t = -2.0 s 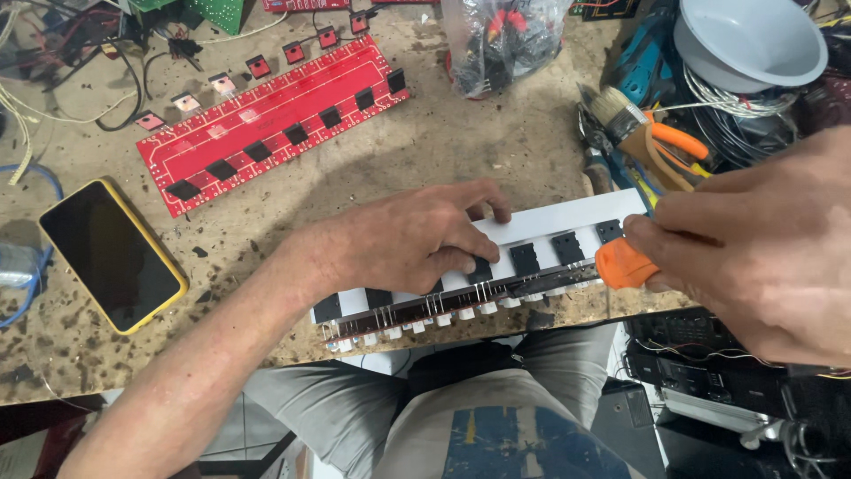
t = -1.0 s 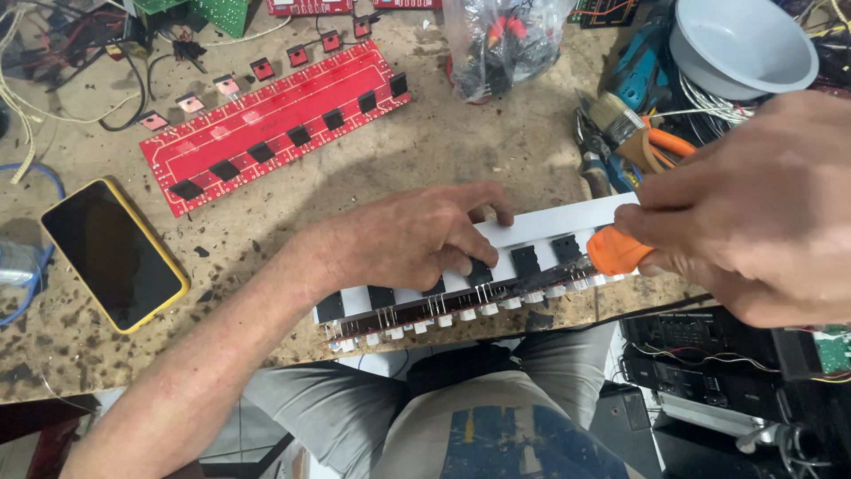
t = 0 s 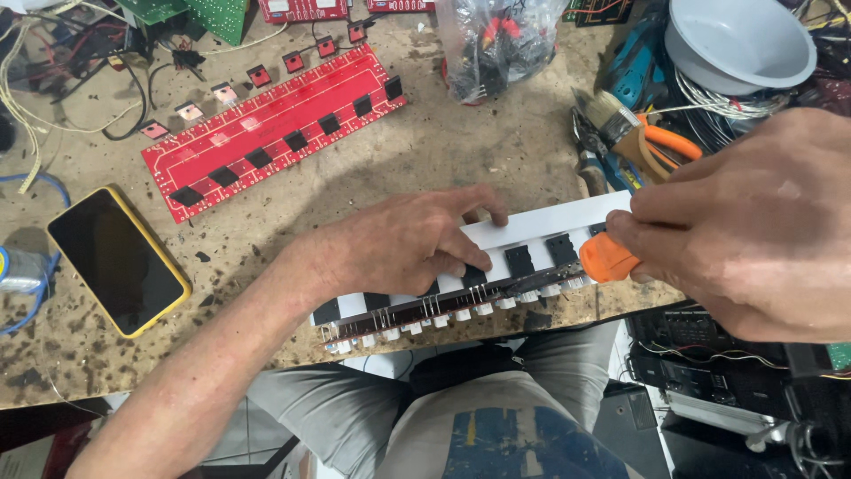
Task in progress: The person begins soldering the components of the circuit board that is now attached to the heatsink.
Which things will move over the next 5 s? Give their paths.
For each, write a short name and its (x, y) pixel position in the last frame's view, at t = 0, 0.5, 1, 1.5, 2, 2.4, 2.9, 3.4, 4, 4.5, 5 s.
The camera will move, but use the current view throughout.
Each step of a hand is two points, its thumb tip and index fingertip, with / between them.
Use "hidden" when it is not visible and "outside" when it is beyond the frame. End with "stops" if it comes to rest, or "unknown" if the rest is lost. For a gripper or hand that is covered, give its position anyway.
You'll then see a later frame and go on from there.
orange-handled soldering iron: (609, 257) (609, 256) (607, 258) (607, 257) (605, 256) (614, 256) (621, 257) (575, 262) (564, 260) (559, 262) (544, 241)
silver heatsink with attached circuit board: (477, 269) (477, 270) (478, 271) (477, 270) (477, 269) (478, 269) (480, 269) (469, 272) (463, 273) stops
left hand: (454, 273)/(489, 277) (455, 273)/(492, 277) (454, 273)/(492, 279) (455, 273)/(490, 281) (457, 271)/(492, 279) (459, 272)/(493, 278) (459, 274)/(492, 278) (409, 279)/(452, 281) (406, 283)/(438, 284) stops
right hand: (662, 271)/(616, 215) (658, 266)/(618, 214) (660, 266)/(624, 222) (669, 277)/(614, 221) (665, 276)/(614, 216) (675, 276)/(620, 216) (676, 275)/(625, 214) (612, 270)/(583, 212) (610, 272)/(567, 217) (613, 280)/(555, 223) (586, 244)/(546, 218)

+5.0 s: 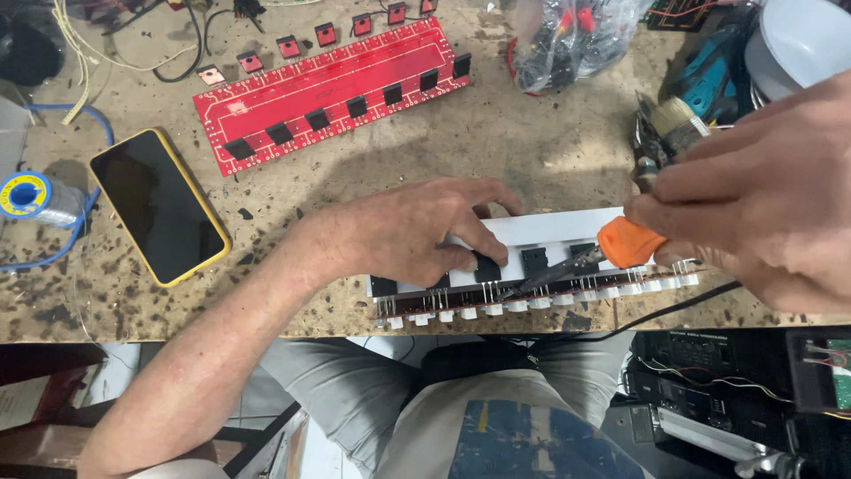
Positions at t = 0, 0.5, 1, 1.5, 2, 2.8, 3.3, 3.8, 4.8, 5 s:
orange-handled soldering iron: (629, 242) (629, 250) (629, 251) (629, 252) (628, 251) (613, 250) (581, 251) (575, 254) stops
left hand: (473, 267)/(508, 272) (473, 267)/(508, 275) (474, 266)/(516, 279) (474, 271)/(514, 281) (478, 273)/(517, 281) (421, 259)/(473, 266) (413, 273)/(455, 280) stops
right hand: (679, 250)/(634, 219) (676, 273)/(635, 220) (673, 264)/(635, 216) (681, 262)/(635, 213) (691, 263)/(639, 212) (657, 281)/(620, 211) (622, 276)/(582, 209) (617, 279)/(577, 213) (634, 274)/(578, 213) (628, 275)/(578, 215)

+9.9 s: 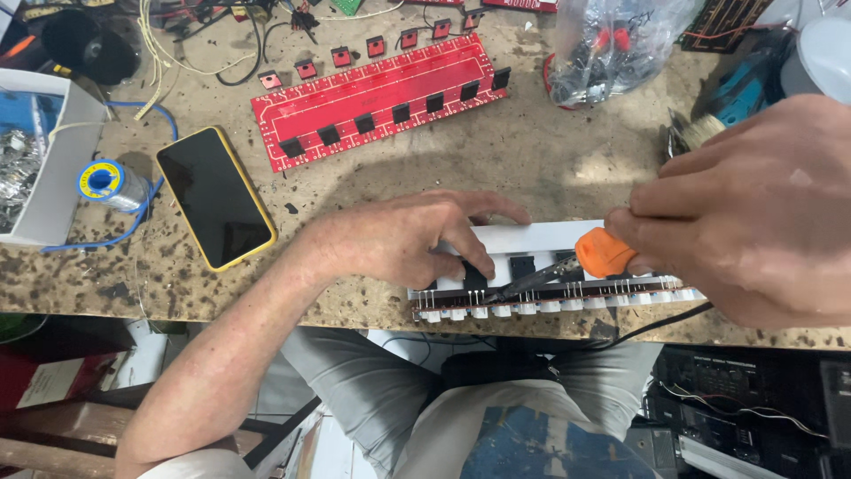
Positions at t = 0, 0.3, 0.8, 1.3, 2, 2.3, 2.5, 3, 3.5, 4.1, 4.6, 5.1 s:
orange-handled soldering iron: (605, 251) (606, 252) (606, 253) (607, 254) (623, 251) (582, 254) (568, 251) (559, 251) (555, 271) (555, 255) (551, 253) (548, 248)
silver heatsink with attached circuit board: (566, 267) (567, 267) (567, 268) (568, 269) (572, 268) (558, 272) (548, 271) (540, 266) (539, 260) (548, 262) stops
left hand: (458, 272)/(496, 285) (458, 274)/(496, 286) (457, 275)/(497, 284) (458, 275)/(500, 286) (455, 263)/(504, 267) (414, 275)/(446, 272) (398, 271)/(437, 273) (395, 269)/(440, 280) (402, 271)/(439, 281) (407, 270)/(442, 281) stops
right hand: (650, 271)/(615, 220) (656, 271)/(615, 219) (654, 269)/(615, 218) (654, 268)/(618, 221) (673, 268)/(632, 219) (617, 279)/(594, 222) (608, 277)/(574, 219) (589, 269)/(564, 221) (575, 290)/(579, 241) (589, 278)/(559, 224) (610, 273)/(559, 224) (606, 277)/(557, 224)

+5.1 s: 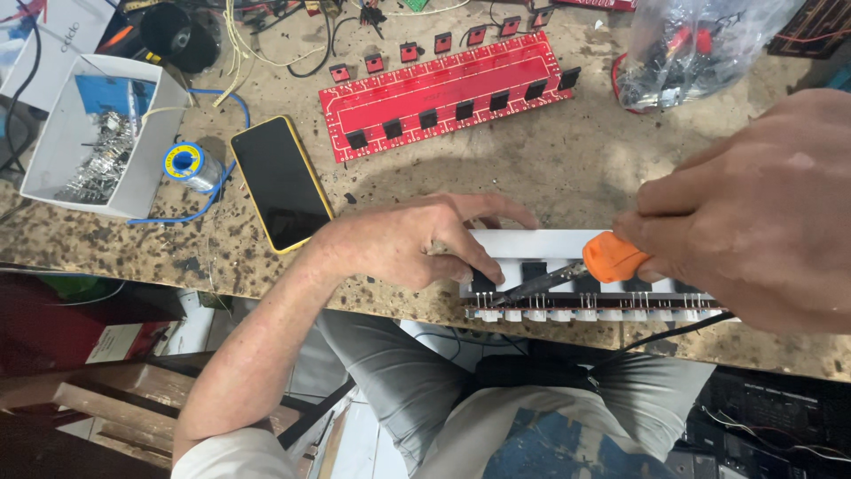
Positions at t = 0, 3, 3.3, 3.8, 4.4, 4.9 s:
orange-handled soldering iron: (613, 257) (842, 357) (829, 350) outside (834, 305) outside
silver heatsink with attached circuit board: (622, 277) (644, 279) (639, 274) (644, 281) (621, 275) (632, 278)
left hand: (466, 275)/(504, 288) (474, 320)/(449, 241) (472, 320)/(449, 245) (541, 350)/(437, 224) (551, 320)/(456, 235) (549, 321)/(465, 237)
right hand: (676, 291)/(625, 233) outside/(842, 269) (843, 303)/(821, 271) (797, 324)/(818, 298) (750, 326)/(789, 292) (785, 329)/(821, 238)

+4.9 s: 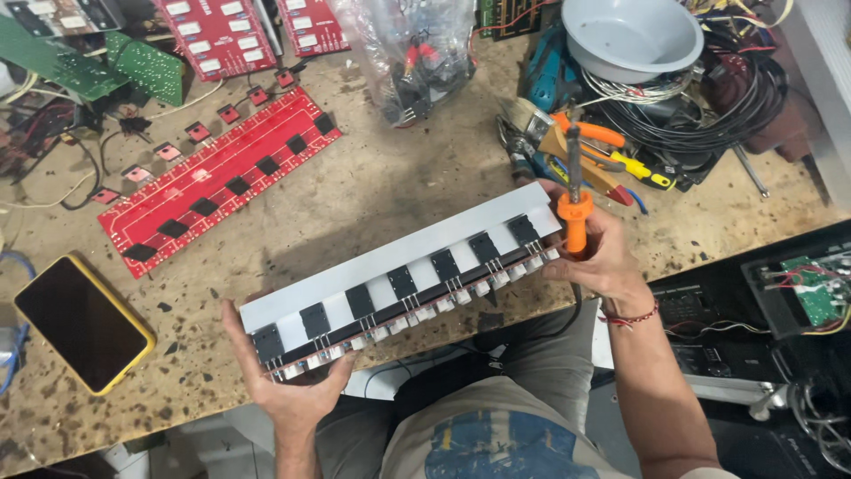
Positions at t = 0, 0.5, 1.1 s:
orange-handled soldering iron: (574, 210) (592, 210) (594, 208)
left hand: (352, 350)/(224, 316) (348, 348)/(225, 308) (344, 368)/(191, 327)

